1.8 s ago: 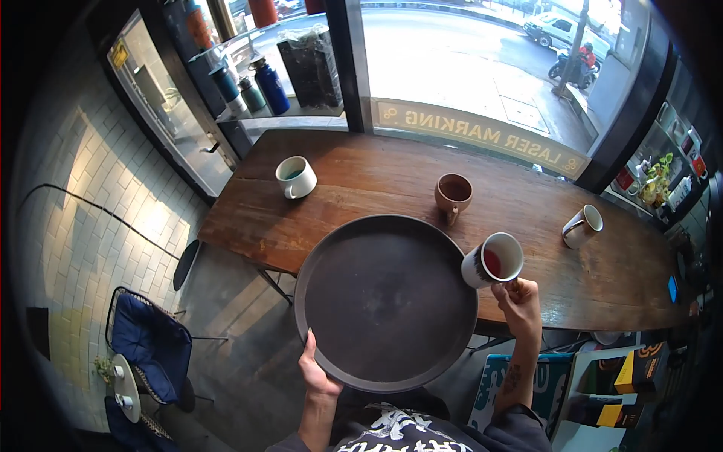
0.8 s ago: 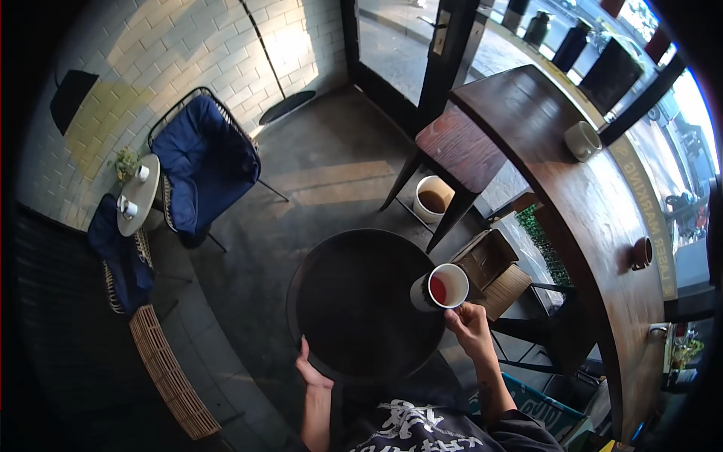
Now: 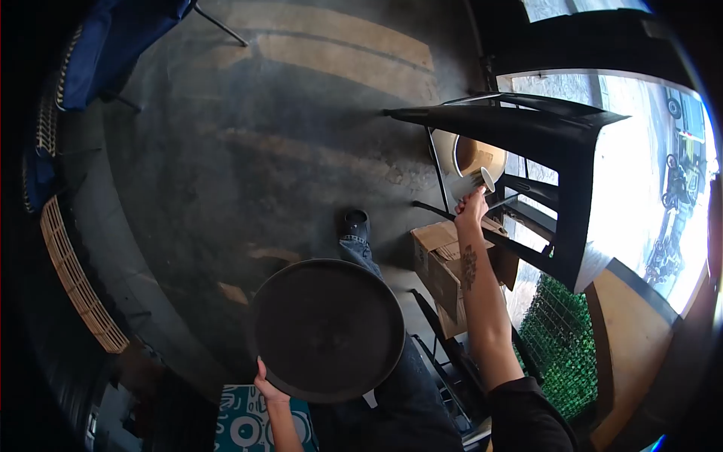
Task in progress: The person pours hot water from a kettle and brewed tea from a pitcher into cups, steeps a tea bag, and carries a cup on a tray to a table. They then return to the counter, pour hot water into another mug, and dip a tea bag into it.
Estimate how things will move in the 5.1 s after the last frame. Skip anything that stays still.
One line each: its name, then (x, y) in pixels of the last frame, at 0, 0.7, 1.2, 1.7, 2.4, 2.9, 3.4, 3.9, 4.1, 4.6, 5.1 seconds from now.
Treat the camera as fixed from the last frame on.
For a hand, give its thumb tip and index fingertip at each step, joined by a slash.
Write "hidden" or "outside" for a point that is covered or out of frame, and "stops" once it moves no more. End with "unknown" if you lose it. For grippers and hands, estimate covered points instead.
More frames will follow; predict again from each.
round dark serving tray: (325, 330) (347, 331) (344, 333) (310, 375) outside outside outside outside outside outside outside
white mug with gold handle: (482, 182) (493, 178) (521, 174) (474, 257) outside outside outside outside outside outside outside
left hand: (255, 360)/(270, 344) (275, 367)/(289, 351) (274, 369)/(287, 354) (266, 416)/(272, 398) outside outside outside outside outside outside outside
right hand: (483, 183)/(472, 194) (490, 169)/(498, 173) (502, 177)/(508, 178) (485, 260)/(469, 264) outside outside outside outside/(144, 451) outside outside outside

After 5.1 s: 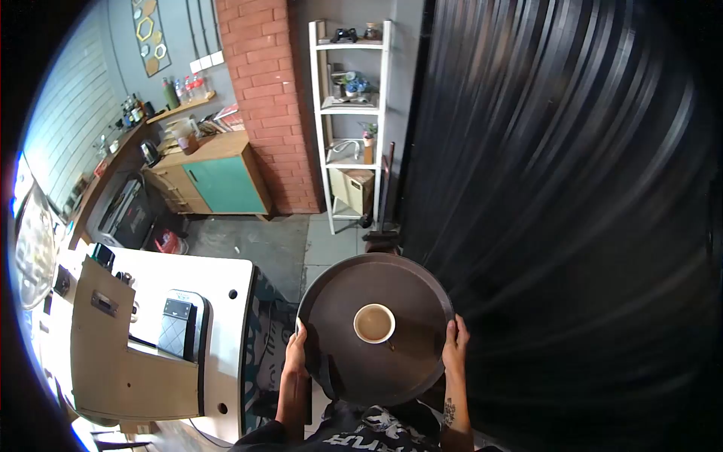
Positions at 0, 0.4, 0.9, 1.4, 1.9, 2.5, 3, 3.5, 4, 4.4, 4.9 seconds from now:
round dark serving tray: (376, 329) (364, 254) (300, 183) (232, 177) (208, 158) (214, 157) (219, 153) (219, 149) (218, 148) (218, 148) hidden
white mug with gold handle: (374, 324) (363, 244) (296, 169) (228, 169) (205, 152) (212, 150) (218, 148) (216, 143) (214, 143) (168, 172) (139, 241)
left hand: (299, 321)/(311, 323) (297, 261)/(311, 262) (248, 200)/(262, 197) (203, 199)/(211, 201) (184, 175)/(193, 177) (192, 162)/(197, 170) (201, 166)/(203, 171) (202, 162)/(202, 172) (192, 169)/(195, 176) (163, 193)/(163, 197) (144, 232)/(134, 248)
right hand: (452, 320)/(454, 314) (427, 232)/(429, 231) (339, 149)/(338, 151) (256, 147)/(255, 149) (231, 139)/(230, 139) (238, 144)/(239, 143) (239, 140)/(241, 137) (220, 145)/(221, 145) (212, 147)/(213, 151) (169, 175)/(171, 179) (145, 234)/(151, 232)

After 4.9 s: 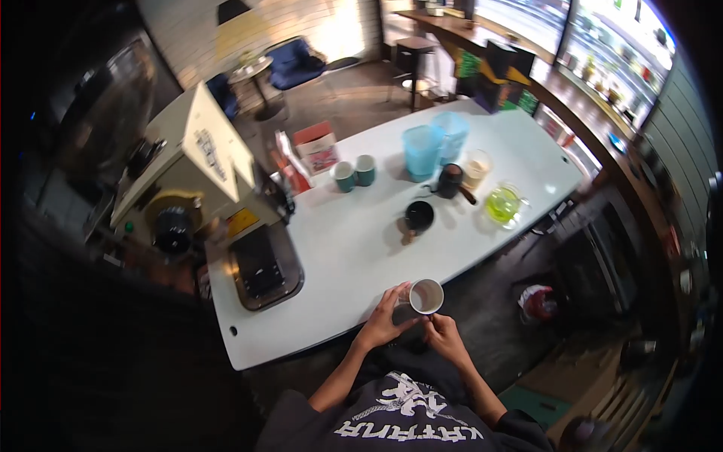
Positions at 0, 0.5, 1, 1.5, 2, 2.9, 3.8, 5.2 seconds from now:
white mug with gold handle: (423, 298) (363, 260) (334, 242) (312, 225) (303, 219) stops
left hand: (418, 320)/(409, 283) (377, 273)/(351, 252) (343, 256)/(324, 234) (327, 234)/(304, 219) (320, 229)/(301, 216) (320, 229)/(296, 226) (417, 239)/(414, 237) (407, 228)/(413, 240)
right hand: (424, 316)/(424, 328) (374, 274)/(380, 278) (345, 260)/(348, 262) (347, 247)/(352, 241) (397, 255)/(402, 271) (410, 239)/(405, 239) (448, 226)/(446, 227) (466, 198)/(450, 171)

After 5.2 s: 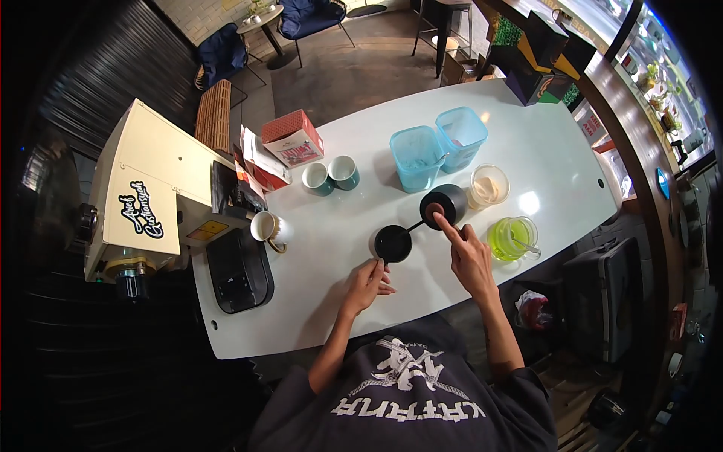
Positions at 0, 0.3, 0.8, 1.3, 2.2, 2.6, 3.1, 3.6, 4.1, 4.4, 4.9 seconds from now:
black mug: (392, 244) (392, 243) (392, 243) (392, 243) (396, 243) (399, 244) (402, 246) (395, 250) (395, 276) (415, 291) (508, 331)
black gooseneck kettle: (443, 207) (433, 208) (432, 208) (437, 205) (435, 210) (438, 212) (452, 217) (451, 222) (440, 211) stops
left hand: (380, 262)/(388, 271) (379, 258)/(387, 269) (379, 257)/(385, 271) (376, 256)/(383, 274) (379, 256)/(386, 271) (382, 257)/(388, 272) (384, 258)/(392, 272) (378, 265)/(387, 280) (377, 294)/(387, 307) (393, 306)/(400, 321) (482, 328)/(470, 340)
right hand: (457, 244)/(440, 212) (453, 249)/(422, 222) (454, 251)/(421, 227) (456, 249)/(426, 224) (454, 252)/(424, 230) (458, 253)/(428, 233) (461, 250)/(460, 218) (457, 247)/(467, 214) (445, 238)/(455, 204) (459, 286)/(470, 245) (493, 349)/(525, 311)

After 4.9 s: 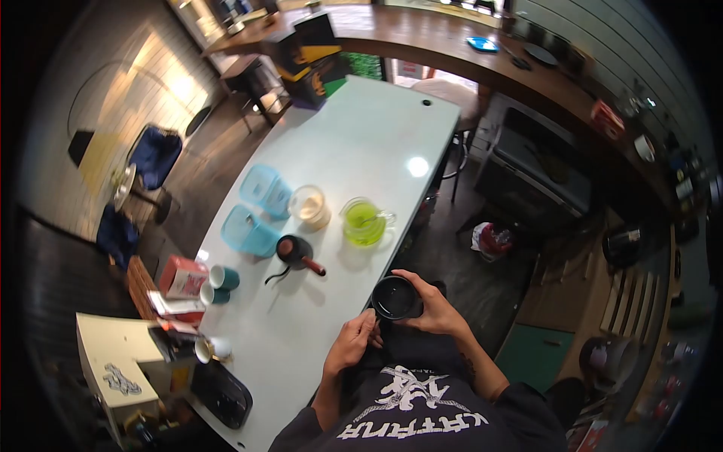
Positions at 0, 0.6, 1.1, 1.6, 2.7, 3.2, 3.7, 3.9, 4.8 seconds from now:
black mug: (395, 298) (548, 217) (591, 180) (606, 164) (618, 157) (626, 153) stops
tea bag with paper tag: hidden hidden hidden (653, 137) (651, 141) (659, 135) (663, 129) (662, 123) (647, 130)
left hand: (372, 313)/(378, 328) (530, 217)/(525, 235) (580, 168)/(571, 182) (597, 147)/(589, 159) (611, 145)/(607, 159) (619, 143)/(615, 155) stops
right hand: (397, 322)/(395, 271) (543, 233)/(557, 198) (585, 193)/(600, 170) (657, 167)/(655, 165) (656, 140)/(656, 141) (668, 131)/(667, 131) (671, 123)/(669, 123) (666, 122)/(665, 121) (646, 131)/(645, 130)

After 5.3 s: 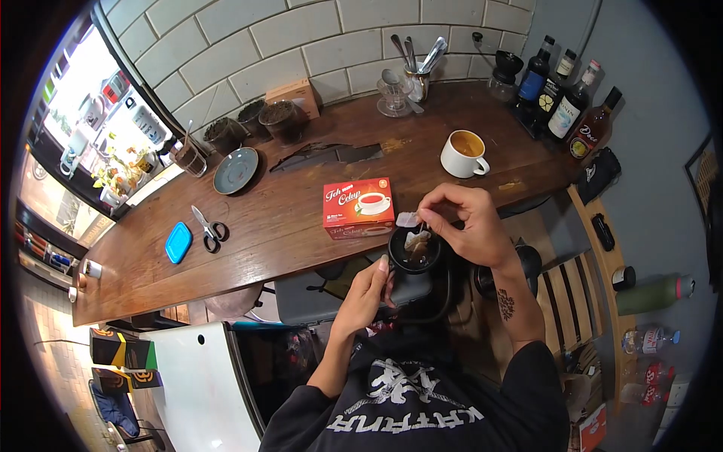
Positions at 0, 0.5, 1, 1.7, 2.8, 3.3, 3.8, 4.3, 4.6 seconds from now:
black mug: (415, 249) (408, 255) (391, 260) (322, 270) (269, 260) stops
tea bag with paper tag: (416, 243) (411, 251) (385, 257) (297, 272) (232, 266) (235, 260) (240, 257) (245, 259) (247, 260)
left hand: (383, 260)/(390, 282) (377, 266)/(388, 287) (357, 272)/(372, 292) (294, 284)/(313, 302) (249, 275)/(264, 292) stops
right hand: (424, 213)/(424, 211) (421, 220)/(420, 218) (391, 223)/(391, 223) (294, 242)/(294, 241) (236, 238)/(236, 236) (240, 233)/(241, 232) (242, 229)/(243, 229) (247, 234)/(248, 232) (251, 235)/(253, 232)

